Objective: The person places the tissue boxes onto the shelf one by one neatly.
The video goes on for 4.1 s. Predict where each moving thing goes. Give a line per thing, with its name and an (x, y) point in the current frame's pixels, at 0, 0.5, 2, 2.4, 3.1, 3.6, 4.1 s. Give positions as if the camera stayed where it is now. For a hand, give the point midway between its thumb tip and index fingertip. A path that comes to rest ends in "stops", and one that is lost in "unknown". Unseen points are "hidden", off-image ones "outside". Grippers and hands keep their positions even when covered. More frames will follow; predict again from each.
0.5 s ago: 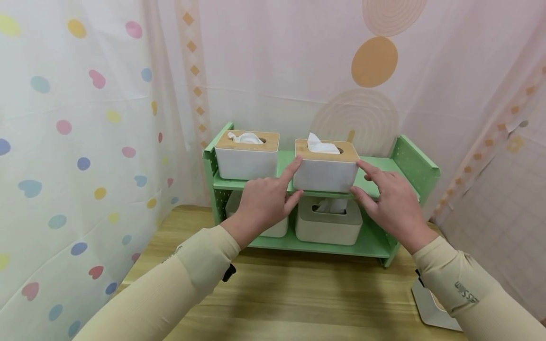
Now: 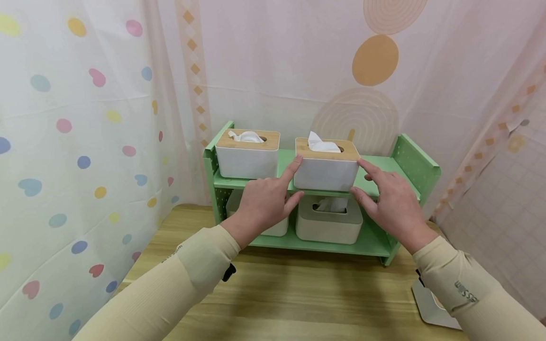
white tissue box with wooden lid: (435, 305) (435, 305) (435, 305) (435, 305) (422, 301) (416, 299) (325, 299)

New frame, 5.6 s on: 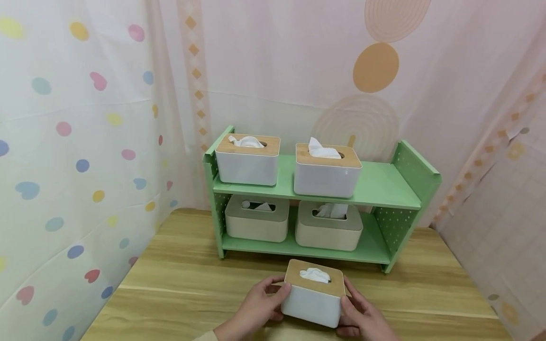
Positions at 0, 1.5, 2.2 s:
white tissue box with wooden lid: (313, 293) (365, 272) (408, 209)
left hand: (276, 277) (315, 255) (355, 193)
right hand: (329, 285) (384, 268) (437, 212)

